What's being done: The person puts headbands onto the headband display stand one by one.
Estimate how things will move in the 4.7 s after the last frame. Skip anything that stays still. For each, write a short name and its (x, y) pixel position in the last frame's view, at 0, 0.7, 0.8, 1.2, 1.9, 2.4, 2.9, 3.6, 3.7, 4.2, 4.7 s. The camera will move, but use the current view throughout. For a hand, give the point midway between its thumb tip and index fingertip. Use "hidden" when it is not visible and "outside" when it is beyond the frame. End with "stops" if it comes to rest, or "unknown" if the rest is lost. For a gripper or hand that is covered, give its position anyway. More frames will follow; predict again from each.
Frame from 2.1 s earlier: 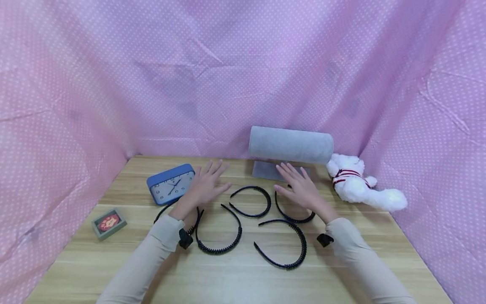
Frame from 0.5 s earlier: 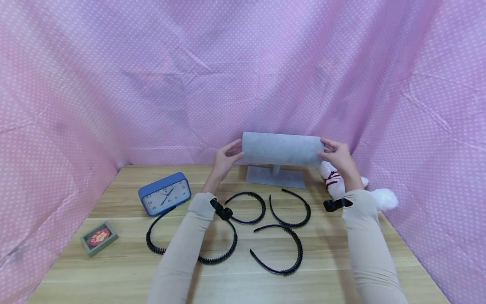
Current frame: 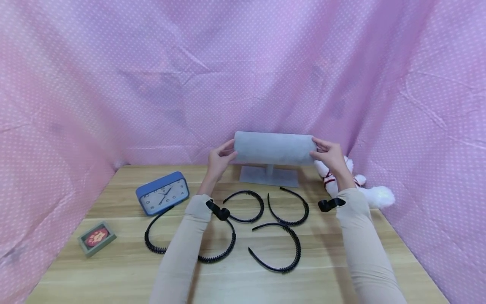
gray headband display stand: (274, 153) (250, 154) (246, 154) (233, 153) (221, 153) stops
left hand: (233, 146) (209, 150) (205, 150) (192, 151) (181, 153) stops
right hand: (312, 144) (287, 144) (283, 144) (269, 142) (257, 141) (259, 142) (273, 174) (293, 216) stops

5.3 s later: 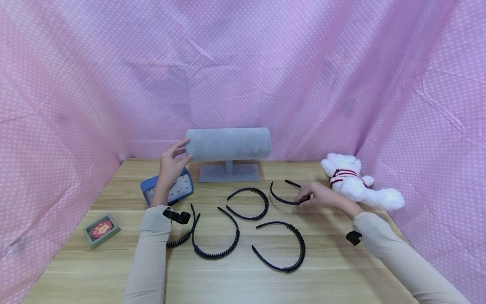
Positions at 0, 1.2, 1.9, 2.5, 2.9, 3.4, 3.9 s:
black toothed headband: (291, 193) (299, 169) (295, 156) (289, 150) (286, 147) (280, 144) (273, 143)
right hand: (298, 206) (305, 162) (303, 145) (297, 138) (289, 134) (277, 130) (271, 128)

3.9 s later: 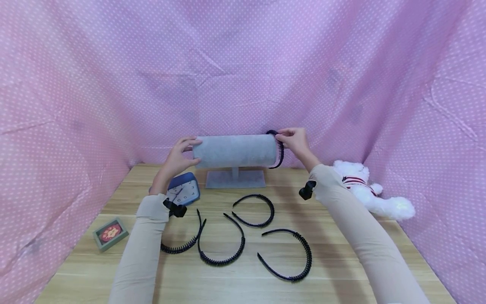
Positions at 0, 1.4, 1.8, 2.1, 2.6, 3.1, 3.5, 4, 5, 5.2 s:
black toothed headband: (279, 149) (269, 150) (263, 150) (260, 150) (251, 151) (245, 151) (241, 151) (232, 151) (214, 152) (213, 152)
right hand: (276, 134) (266, 143) (260, 143) (257, 142) (249, 141) (241, 141) (236, 141) (227, 141) (208, 146) (207, 146)

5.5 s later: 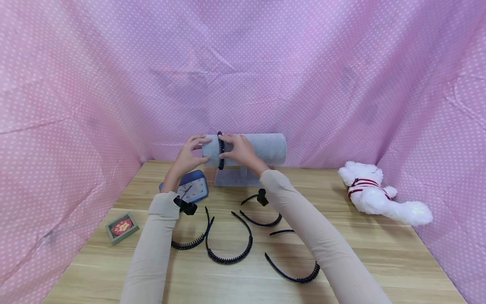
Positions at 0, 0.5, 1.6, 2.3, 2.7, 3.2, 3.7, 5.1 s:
black toothed headband: (263, 210) (263, 210) (263, 210) (263, 210) (263, 210) (268, 209) (274, 209) (294, 192)
right hand: (216, 145) (218, 144) (270, 199) (279, 210) (280, 212) (285, 212) (291, 214) (304, 187)

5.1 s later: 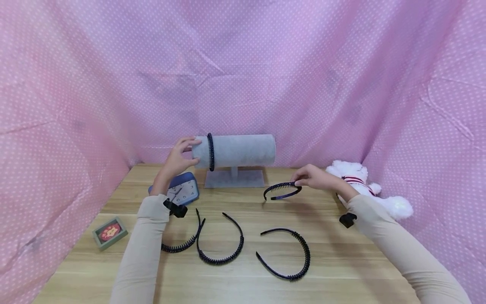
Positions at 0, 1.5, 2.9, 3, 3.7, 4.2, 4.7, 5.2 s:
black toothed headband: (283, 191) (295, 169) (285, 153) (284, 153) (280, 148) (276, 148) stops
right hand: (292, 186) (300, 160) (288, 144) (286, 144) (278, 137) (275, 137) stops

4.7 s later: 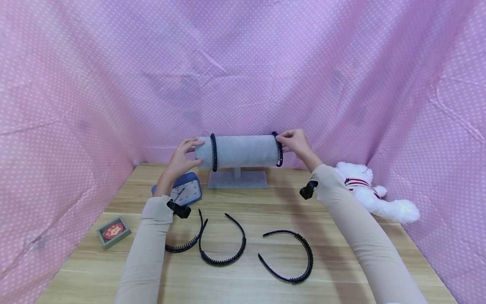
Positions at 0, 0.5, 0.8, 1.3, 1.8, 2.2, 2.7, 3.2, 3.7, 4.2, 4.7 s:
black toothed headband: (279, 149) (278, 149) (279, 150) (277, 149) (276, 150) (275, 150) (266, 151) (262, 150) (256, 151) (250, 151) (243, 152)
right hand: (277, 138) (276, 137) (277, 140) (275, 140) (274, 140) (274, 140) (265, 142) (260, 142) (253, 142) (246, 141) (240, 139)

